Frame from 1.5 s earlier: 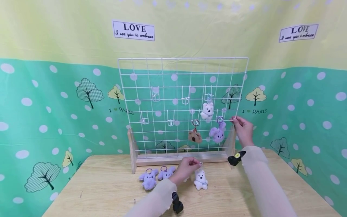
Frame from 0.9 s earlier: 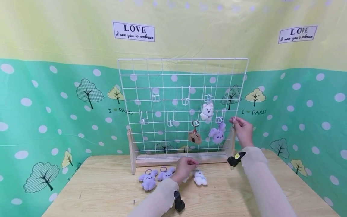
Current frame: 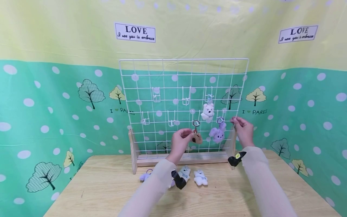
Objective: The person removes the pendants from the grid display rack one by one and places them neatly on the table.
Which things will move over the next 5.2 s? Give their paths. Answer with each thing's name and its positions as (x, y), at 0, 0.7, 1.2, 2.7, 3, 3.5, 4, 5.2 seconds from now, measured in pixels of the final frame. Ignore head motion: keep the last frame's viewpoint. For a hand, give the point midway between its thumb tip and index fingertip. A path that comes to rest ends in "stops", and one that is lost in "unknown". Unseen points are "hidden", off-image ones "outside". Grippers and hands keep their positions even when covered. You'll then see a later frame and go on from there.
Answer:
brown plush capybara pendant: (197, 138) (197, 137) (198, 138) (179, 166) (168, 178) (150, 199) (140, 214) (145, 204)
left hand: (192, 133) (193, 125) (194, 126) (174, 152) (163, 164) (144, 183) (132, 200) (144, 190)

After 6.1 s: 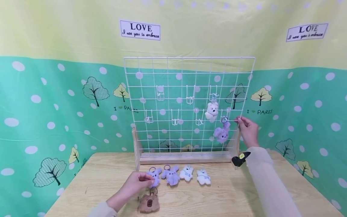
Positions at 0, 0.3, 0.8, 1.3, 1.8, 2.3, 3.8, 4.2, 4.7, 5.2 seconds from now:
white plush bear pendant: (212, 111) (212, 111) (212, 111) (212, 111) (212, 111) (212, 111) (216, 112) (220, 113) (221, 120) (211, 143)
left hand: (152, 183) (161, 168) (181, 142) (200, 120) (208, 106) (212, 99) (217, 96) (221, 96) (223, 103) (212, 127)

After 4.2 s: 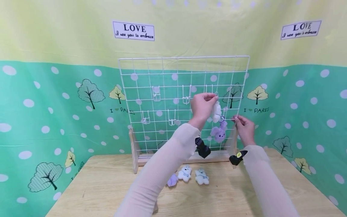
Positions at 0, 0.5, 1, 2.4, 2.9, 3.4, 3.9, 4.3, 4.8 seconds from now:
white plush bear pendant: (216, 112) (217, 120) (207, 144) (170, 193) (169, 211) (169, 209) (170, 204) (169, 202) (173, 203)
left hand: (217, 96) (218, 102) (208, 127) (169, 180) (170, 197) (169, 193) (168, 187) (167, 187) (168, 182)

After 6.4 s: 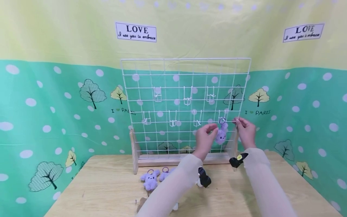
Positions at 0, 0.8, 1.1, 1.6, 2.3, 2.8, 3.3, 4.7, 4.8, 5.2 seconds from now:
purple plush bunny pendant: (221, 135) (221, 132) (222, 135) (226, 141) (211, 163) (199, 180) (189, 194) stops
left hand: (217, 127) (219, 121) (221, 121) (225, 126) (210, 147) (196, 167) (186, 181) stops

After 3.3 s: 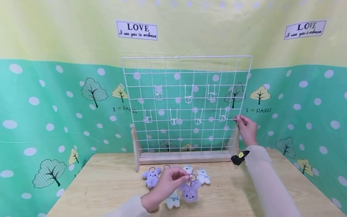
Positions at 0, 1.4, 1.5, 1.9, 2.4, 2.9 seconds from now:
left hand: (188, 179) (188, 180) (187, 180) (187, 179) (187, 177) (181, 172)

